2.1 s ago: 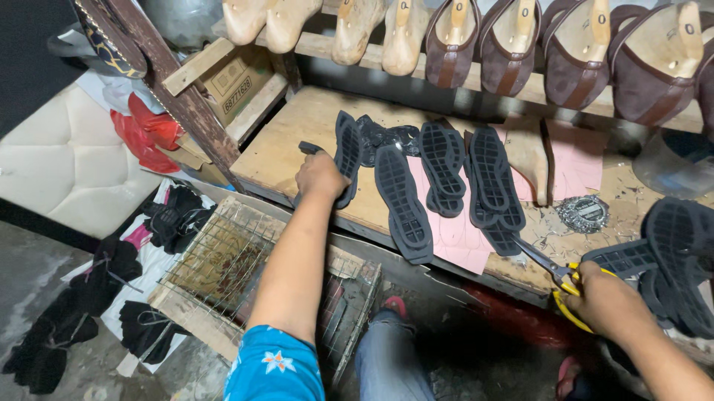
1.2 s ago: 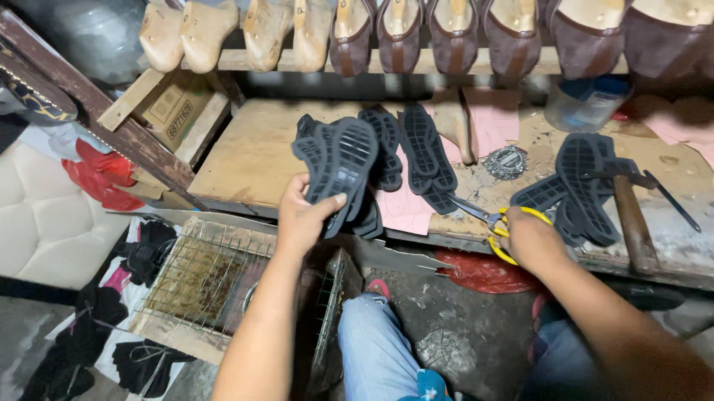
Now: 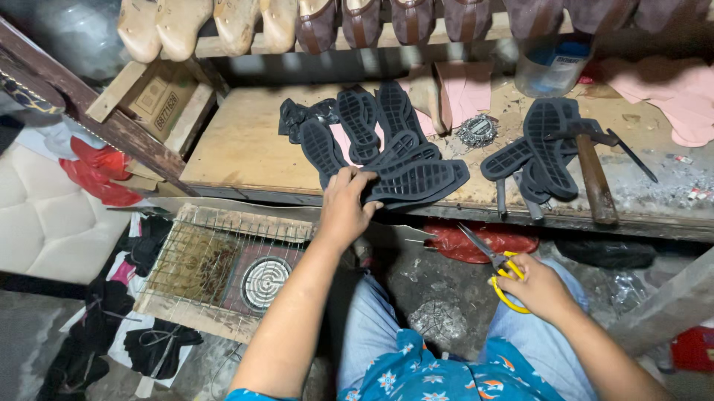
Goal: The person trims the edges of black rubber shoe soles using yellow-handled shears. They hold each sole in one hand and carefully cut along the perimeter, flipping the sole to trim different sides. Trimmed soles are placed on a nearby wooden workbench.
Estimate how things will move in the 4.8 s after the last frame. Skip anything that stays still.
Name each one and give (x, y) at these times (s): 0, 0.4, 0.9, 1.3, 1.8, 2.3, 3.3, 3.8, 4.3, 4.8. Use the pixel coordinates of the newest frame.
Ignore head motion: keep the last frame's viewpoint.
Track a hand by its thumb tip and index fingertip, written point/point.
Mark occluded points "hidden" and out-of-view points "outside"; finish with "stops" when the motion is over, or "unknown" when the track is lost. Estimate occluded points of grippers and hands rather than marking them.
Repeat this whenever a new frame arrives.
yellow-handled shears: (499, 262) (498, 259) (463, 262) (479, 253) (475, 276) (470, 288) (479, 312) (474, 313) (468, 308) (460, 308)
stack of black rubber soles: (408, 178) (394, 184) stops
black ribbed rubber sole: hidden (388, 239) (392, 254) (361, 236) (370, 241) (379, 267) (390, 263) (401, 269) (402, 272) (413, 284)
left hand: (380, 207)/(374, 175) (361, 194)/(337, 174) (342, 207)/(347, 195) (360, 230)/(354, 200) (361, 245)/(362, 216) (374, 262)/(373, 245) (386, 254)/(389, 235) (393, 259)/(398, 245) (369, 247)/(377, 222) (391, 255)/(394, 234)
right hand: (483, 274)/(496, 253) (478, 265)/(480, 250) (442, 292)/(449, 263) (470, 281)/(464, 254) (470, 321)/(475, 263) (483, 326)/(476, 285) (476, 335)/(464, 317) (469, 335)/(455, 319) (473, 333)/(451, 316) (460, 327)/(444, 312)

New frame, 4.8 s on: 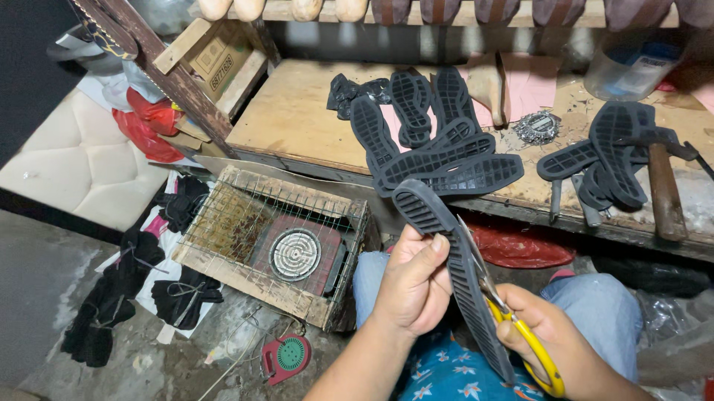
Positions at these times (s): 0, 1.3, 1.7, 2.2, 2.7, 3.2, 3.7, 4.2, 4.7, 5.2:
yellow-handled shears: (498, 305) (493, 303) (496, 297) (506, 303) (512, 303) (517, 282) (524, 288) (526, 282) (528, 282) (534, 281)
black ribbed rubber sole: (460, 271) (462, 280) (469, 279) (479, 284) (473, 271) (451, 254) (449, 252) (448, 252) (444, 250) (439, 244)
left hand: (441, 238)/(445, 219) (456, 259)/(438, 198) (461, 246)/(441, 205) (460, 242)/(436, 213) (467, 255)/(435, 212) (475, 269)/(433, 222) (468, 269)/(430, 222) (467, 270)/(435, 224) (461, 270)/(438, 226) (452, 267)/(438, 228)
right hand: (497, 323)/(478, 306) (502, 331)/(473, 306) (499, 325)/(478, 306) (496, 326)/(492, 307) (498, 322)/(490, 296) (500, 320)/(526, 277) (507, 332)/(526, 290) (512, 321)/(540, 278) (516, 322)/(543, 273) (526, 321)/(554, 275)

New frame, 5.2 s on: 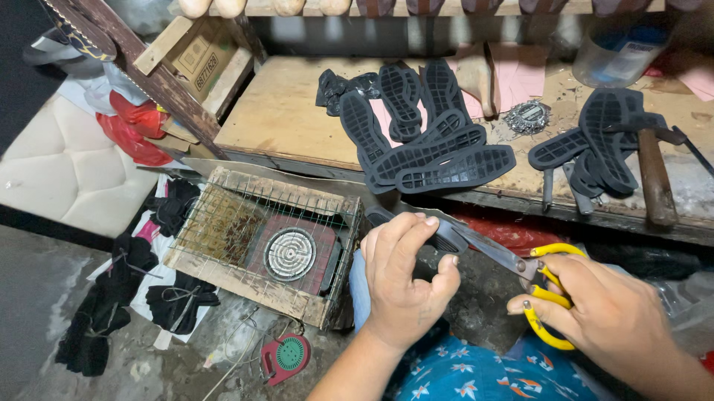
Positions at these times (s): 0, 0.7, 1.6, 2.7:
yellow-handled shears: (529, 271) (532, 270) (531, 263) (514, 296)
black ribbed rubber sole: (433, 238) (431, 238) (431, 235) (452, 249)
left hand: (447, 260)/(432, 222) (448, 261)/(433, 223) (446, 260)/(432, 226) (466, 265)/(432, 223)
right hand: (523, 311)/(549, 264) (527, 322)/(548, 274) (523, 307)/(551, 254) (507, 329)/(510, 300)

